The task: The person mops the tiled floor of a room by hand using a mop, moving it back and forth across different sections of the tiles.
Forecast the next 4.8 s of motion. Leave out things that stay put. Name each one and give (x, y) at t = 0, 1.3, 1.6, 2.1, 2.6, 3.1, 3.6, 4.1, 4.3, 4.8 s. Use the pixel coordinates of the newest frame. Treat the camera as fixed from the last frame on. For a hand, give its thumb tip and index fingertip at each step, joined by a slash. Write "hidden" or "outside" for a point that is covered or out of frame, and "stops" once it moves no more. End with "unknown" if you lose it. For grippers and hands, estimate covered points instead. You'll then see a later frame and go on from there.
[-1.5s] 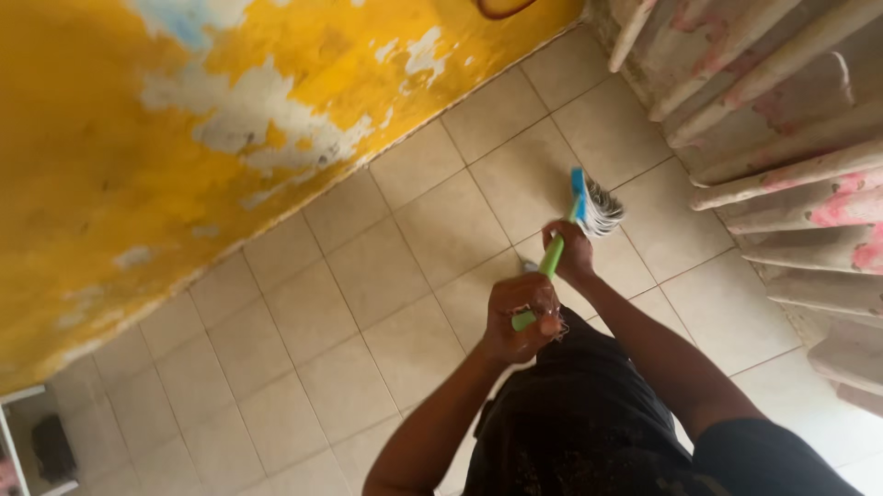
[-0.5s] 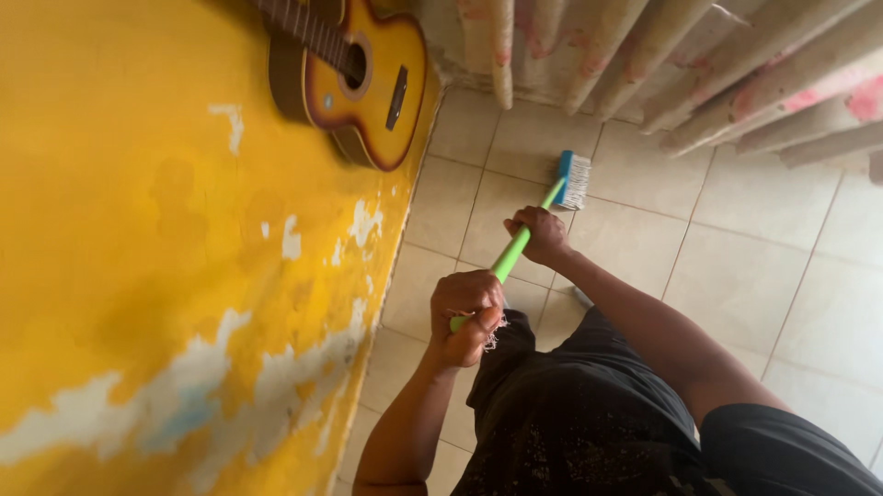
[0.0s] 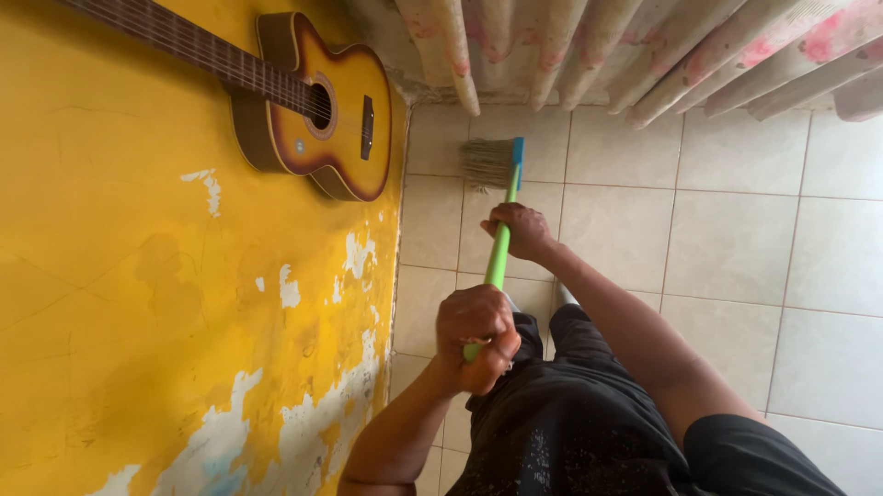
string mop with green handle and blue head: (510, 194) (402, 156) (417, 142) (682, 153) (547, 157) (417, 169) (610, 148) (688, 189) (589, 182) (405, 188)
left hand: (506, 330)/(488, 343) (398, 236)/(389, 249) (401, 221)/(395, 232) (634, 202)/(638, 204) (463, 234)/(479, 235) (436, 247)/(438, 255) (614, 236)/(613, 239) (648, 227)/(636, 241) (528, 227)/(531, 241) (426, 258)/(430, 276)
right hand: (484, 227)/(497, 229) (404, 201)/(409, 200) (412, 185)/(422, 186) (634, 190)/(651, 181) (503, 213)/(506, 211) (423, 227)/(431, 223) (573, 194)/(578, 191) (644, 209)/(650, 211) (548, 208)/(554, 213) (419, 239)/(426, 236)

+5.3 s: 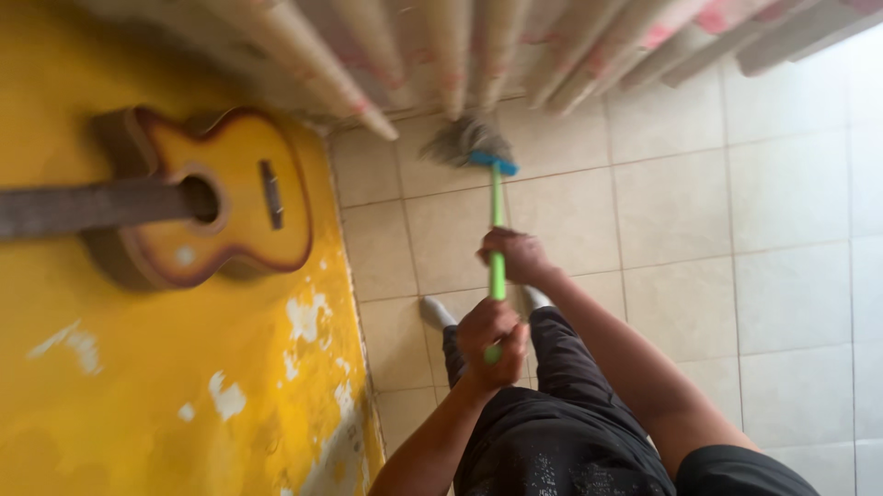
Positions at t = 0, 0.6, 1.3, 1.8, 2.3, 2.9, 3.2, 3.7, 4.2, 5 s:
string mop with green handle and blue head: (497, 215) (598, 182) (348, 264) (573, 211) (565, 178) (344, 263) (467, 238) (561, 201) (341, 252) (713, 138)
left hand: (518, 325)/(513, 335) (575, 262)/(561, 279) (355, 374)/(365, 389) (570, 301)/(563, 313) (529, 258)/(530, 271) (346, 376)/(359, 388) (440, 347)/(451, 360) (519, 269)/(526, 280) (343, 364)/(359, 366) (701, 219)/(702, 222)
right hand: (483, 258)/(484, 256) (564, 203)/(569, 201) (367, 306)/(374, 299) (556, 254)/(551, 251) (536, 197)/(544, 190) (363, 300)/(372, 293) (463, 275)/(469, 276) (538, 229)/(538, 226) (350, 290)/(360, 285) (657, 175)/(659, 175)

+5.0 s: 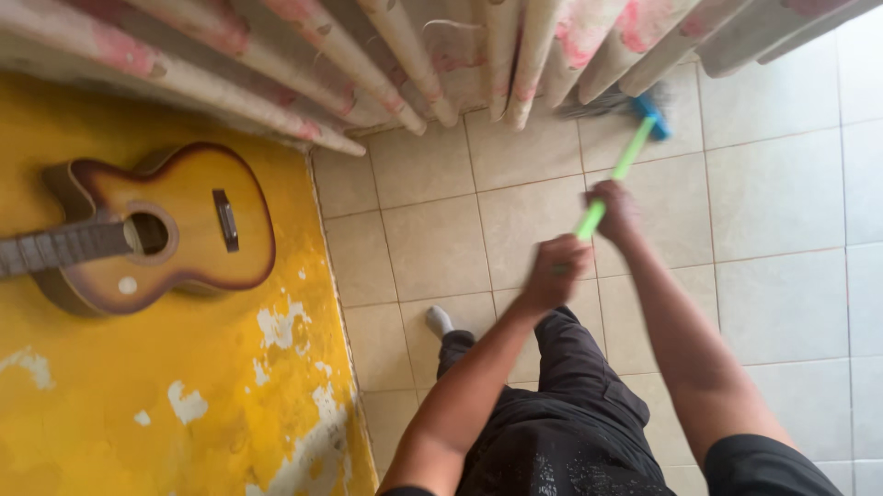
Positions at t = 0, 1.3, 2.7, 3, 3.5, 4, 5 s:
string mop with green handle and blue head: (622, 168) (394, 239) (300, 300) (383, 276) (633, 196) (428, 253) (583, 238)
left hand: (586, 256)/(587, 259) (363, 364)/(374, 372) (292, 411)/(312, 410) (348, 402)/(364, 411) (617, 279)/(622, 286) (357, 356)/(376, 371) (531, 318)/(527, 319)
right hand: (589, 198)/(593, 197) (404, 274)/(417, 271) (332, 329)/(341, 319) (387, 311)/(399, 303) (611, 218)/(615, 211) (419, 276)/(429, 274) (549, 255)/(555, 256)

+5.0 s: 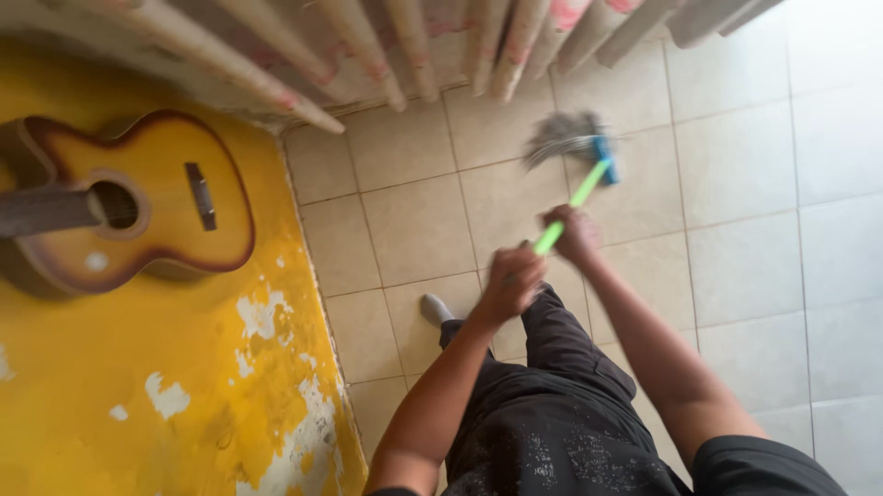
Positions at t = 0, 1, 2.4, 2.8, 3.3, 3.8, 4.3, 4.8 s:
string mop with green handle and blue head: (581, 194) (274, 247) (450, 184) (284, 247) (435, 174) (593, 149) (334, 234) (320, 295)
left hand: (540, 270)/(538, 269) (279, 337)/(302, 336) (385, 280)/(401, 298) (295, 352)/(321, 356) (423, 288)/(434, 302) (559, 205)/(562, 221) (287, 358)/(314, 372) (313, 418)/(335, 422)
right hand: (542, 220)/(547, 222) (312, 279)/(316, 268) (436, 218)/(443, 219) (324, 283)/(328, 273) (431, 221)/(440, 215) (563, 178)/(573, 182) (341, 274)/(354, 270) (344, 324)/(355, 317)

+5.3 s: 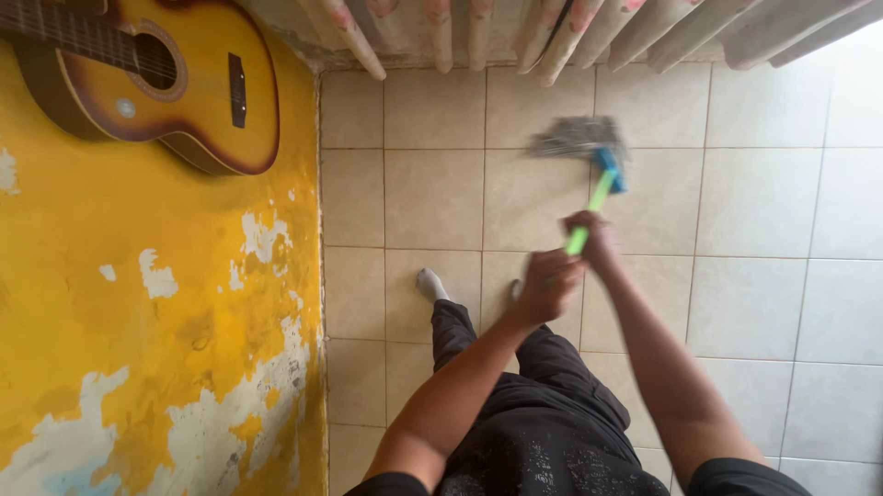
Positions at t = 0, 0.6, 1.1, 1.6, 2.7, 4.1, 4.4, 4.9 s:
string mop with green handle and blue head: (597, 200) (482, 209) (291, 247) (527, 224) (286, 278) (331, 256) (291, 292) (556, 300)
left hand: (583, 269)/(585, 267) (435, 298)/(443, 308) (268, 347)/(288, 359) (480, 303)/(480, 312) (301, 368)/(310, 381) (265, 369)/(291, 385) (272, 409)/(291, 416) (510, 371)/(510, 372)
right hand: (566, 231)/(566, 226) (463, 233)/(470, 232) (324, 284)/(331, 276) (506, 256)/(509, 258) (337, 302)/(342, 295) (344, 292)/(352, 288) (321, 322)/(331, 315) (524, 307)/(529, 305)

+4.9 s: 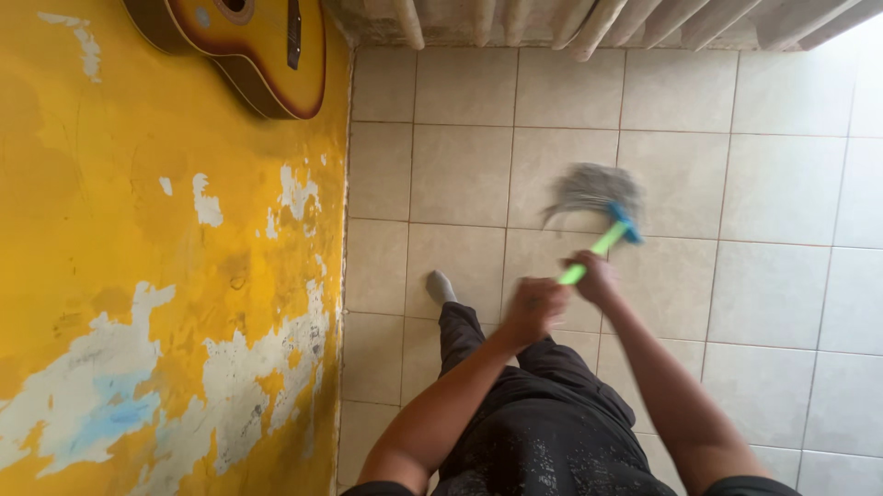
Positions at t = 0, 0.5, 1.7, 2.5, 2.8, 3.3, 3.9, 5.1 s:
string mop with green handle and blue head: (604, 242) (547, 242) (641, 261) (345, 248) (426, 243) (598, 255) (335, 196) (503, 227)
left hand: (569, 294)/(566, 299) (509, 312)/(512, 317) (610, 313)/(605, 324) (374, 337)/(356, 354) (405, 362)/(394, 368) (533, 257)/(551, 299) (276, 300)/(322, 307) (436, 307)/(429, 295)
right hand: (561, 262)/(566, 262) (518, 269)/(520, 269) (597, 275)/(604, 279) (355, 283)/(363, 277) (417, 281)/(426, 284) (573, 255)/(576, 265) (353, 238)/(360, 231) (475, 258)/(479, 259)

